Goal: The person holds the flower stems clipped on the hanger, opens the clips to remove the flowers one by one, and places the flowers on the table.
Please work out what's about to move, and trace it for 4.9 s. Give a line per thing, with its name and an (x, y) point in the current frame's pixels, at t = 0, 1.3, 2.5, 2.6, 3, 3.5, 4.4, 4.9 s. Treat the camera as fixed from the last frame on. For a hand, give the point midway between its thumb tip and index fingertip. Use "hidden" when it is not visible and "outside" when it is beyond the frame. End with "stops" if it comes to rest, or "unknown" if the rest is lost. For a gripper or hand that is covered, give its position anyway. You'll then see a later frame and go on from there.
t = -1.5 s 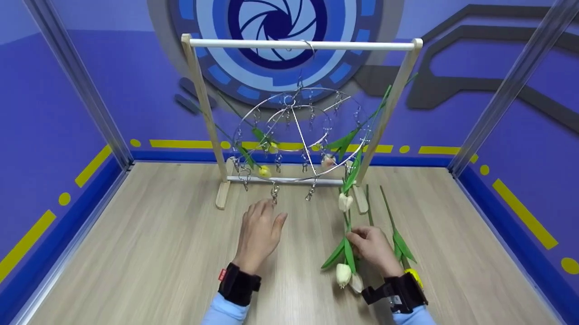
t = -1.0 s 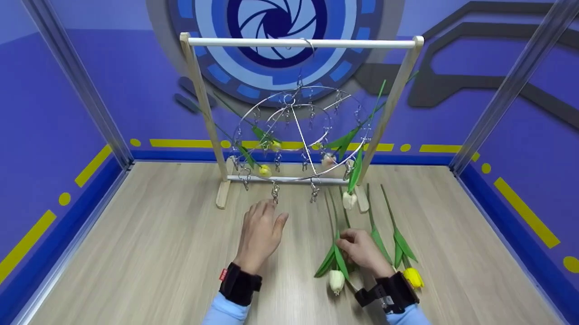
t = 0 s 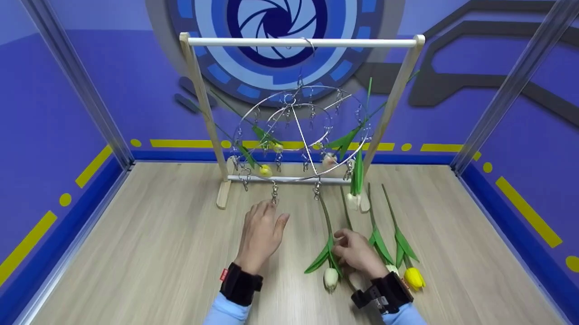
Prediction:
cream tulip: (359, 162) (359, 162) (359, 162) (359, 162) (359, 162) (359, 162) (355, 169) (349, 176)
left hand: (285, 211) (284, 211) (309, 210) (315, 208) (339, 202) (354, 188) (331, 185) (312, 180)
right hand: (336, 246) (338, 245) (375, 214) (377, 209) (383, 192) (378, 168) (355, 167) (349, 174)

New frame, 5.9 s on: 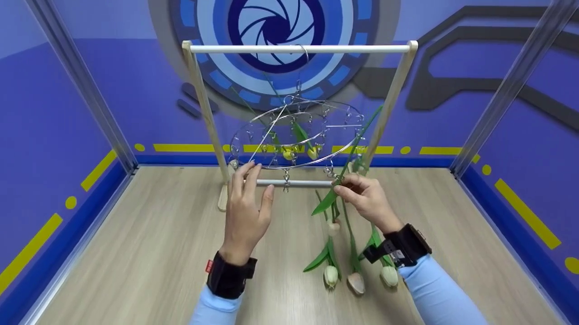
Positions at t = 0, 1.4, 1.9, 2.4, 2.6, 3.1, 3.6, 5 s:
cream tulip: (339, 183) (323, 187) (320, 188) (318, 192) stops
left hand: (270, 179) (313, 179) (312, 183) (310, 185) (309, 185) (309, 186) (308, 189) (306, 191)
right hand: (339, 192) (326, 196) (323, 199) (322, 203) (320, 205) (322, 207) (321, 208) (322, 212)

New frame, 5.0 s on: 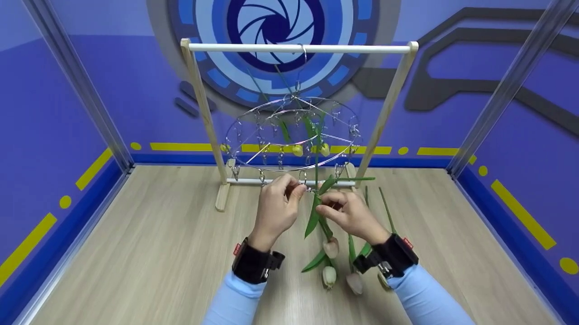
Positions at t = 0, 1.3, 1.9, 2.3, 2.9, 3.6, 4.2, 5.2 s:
cream tulip: (318, 197) (320, 196) (320, 196) (320, 196) (320, 196) (323, 196) (325, 194) (333, 193)
left hand: (306, 192) (305, 192) (305, 191) (306, 191) (306, 187) (304, 180) (299, 182) (277, 197)
right hand: (322, 213) (323, 212) (323, 212) (323, 213) (324, 212) (325, 211) (328, 209) (337, 210)

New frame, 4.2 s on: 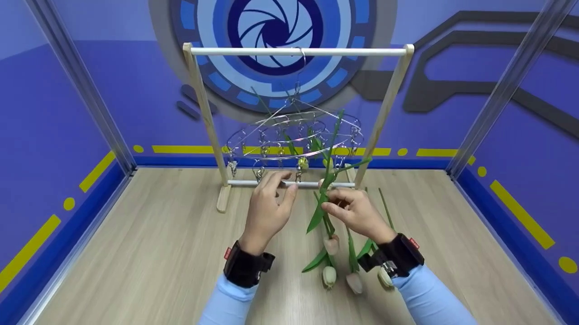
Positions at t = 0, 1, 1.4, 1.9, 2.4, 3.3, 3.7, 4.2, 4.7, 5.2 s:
cream tulip: (324, 194) (332, 193) (336, 198) (341, 205) (345, 214) (340, 211) (332, 209) (321, 213) (312, 220) (306, 227)
left hand: (298, 182) (277, 197) (273, 203) (272, 205) stops
right hand: (327, 209) (336, 210) (338, 213) (341, 222) (345, 227) (336, 229) (330, 225) (321, 226) (313, 230) (309, 235)

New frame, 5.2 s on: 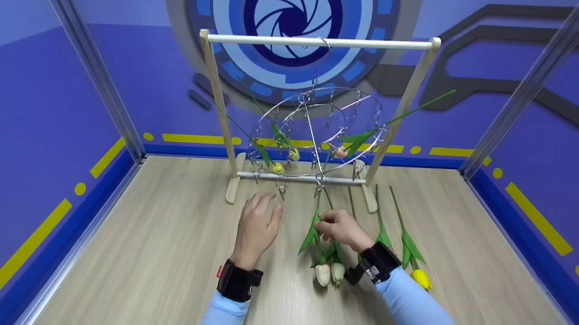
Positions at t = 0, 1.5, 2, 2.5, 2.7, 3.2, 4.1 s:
cream tulip: (317, 223) (309, 234) (310, 236) stops
right hand: (319, 230) (314, 242) (314, 243) (315, 242) (316, 243) (321, 237) (352, 224)

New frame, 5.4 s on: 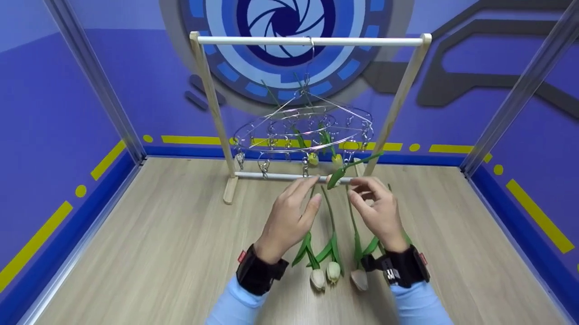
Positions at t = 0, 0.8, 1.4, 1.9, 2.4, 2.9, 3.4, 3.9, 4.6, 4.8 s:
pink tulip: (349, 166) (337, 171) (335, 172) (336, 172) (329, 171) (320, 171) (316, 171) (309, 175) stops
left hand: (322, 189) (329, 157) (335, 156) (335, 160) (330, 162) (332, 176) (330, 177) (328, 184) (330, 190) (329, 194)
right hand: (353, 190) (328, 179) (329, 180) (330, 183) (328, 183) (329, 180) (339, 161) (335, 163) (333, 166) (334, 168)

